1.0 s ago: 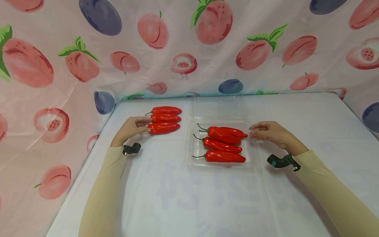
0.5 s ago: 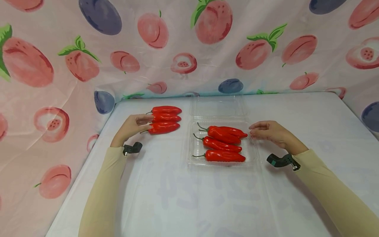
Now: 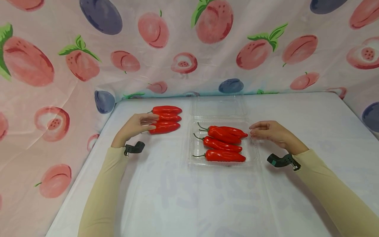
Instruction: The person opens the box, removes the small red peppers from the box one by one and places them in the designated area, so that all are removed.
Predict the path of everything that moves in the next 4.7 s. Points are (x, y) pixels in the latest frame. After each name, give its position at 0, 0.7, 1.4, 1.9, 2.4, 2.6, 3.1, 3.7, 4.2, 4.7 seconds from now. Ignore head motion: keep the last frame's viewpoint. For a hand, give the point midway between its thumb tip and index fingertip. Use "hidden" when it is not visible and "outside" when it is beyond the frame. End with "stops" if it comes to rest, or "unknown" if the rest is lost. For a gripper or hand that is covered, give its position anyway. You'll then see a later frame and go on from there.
left hand: (159, 123) (167, 122) (181, 120) (191, 121) (199, 123) (202, 123) (208, 124) (217, 128) (216, 130) (216, 133)

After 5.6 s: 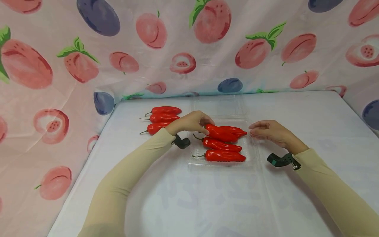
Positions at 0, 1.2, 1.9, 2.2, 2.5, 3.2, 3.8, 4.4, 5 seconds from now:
small red pepper: (221, 133) (219, 133) (220, 133) (220, 133) (220, 133) (219, 133) (217, 131) (214, 127) (207, 120)
left hand: (213, 131) (208, 131) (210, 133) (211, 133) (211, 133) (210, 131) (207, 129) (204, 125) (197, 119)

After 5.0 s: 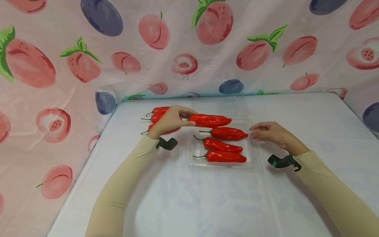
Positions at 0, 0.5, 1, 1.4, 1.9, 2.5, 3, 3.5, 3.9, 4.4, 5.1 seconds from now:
small red pepper: (208, 120) (197, 116) (185, 113) (177, 113) (169, 114) (165, 118) (164, 123) (164, 129) (163, 133) stops
left hand: (198, 120) (186, 115) (175, 113) (166, 113) (158, 116) (154, 120) (154, 125) (153, 129) (153, 132) stops

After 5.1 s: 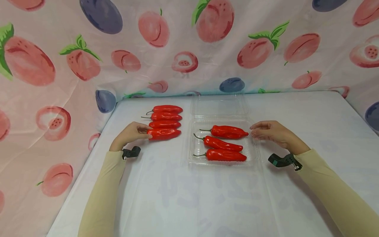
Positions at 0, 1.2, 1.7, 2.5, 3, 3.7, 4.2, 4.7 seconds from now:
left hand: (153, 133) (152, 132) (153, 131) (153, 128) (153, 128) (152, 128) (151, 125) (152, 122)

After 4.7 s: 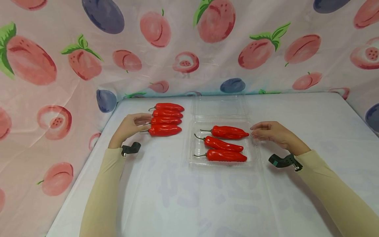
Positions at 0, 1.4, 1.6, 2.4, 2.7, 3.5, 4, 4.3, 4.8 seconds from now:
left hand: (153, 122) (183, 126) (189, 128) (203, 133) (206, 133) (213, 140) (215, 143) (215, 146) (216, 149)

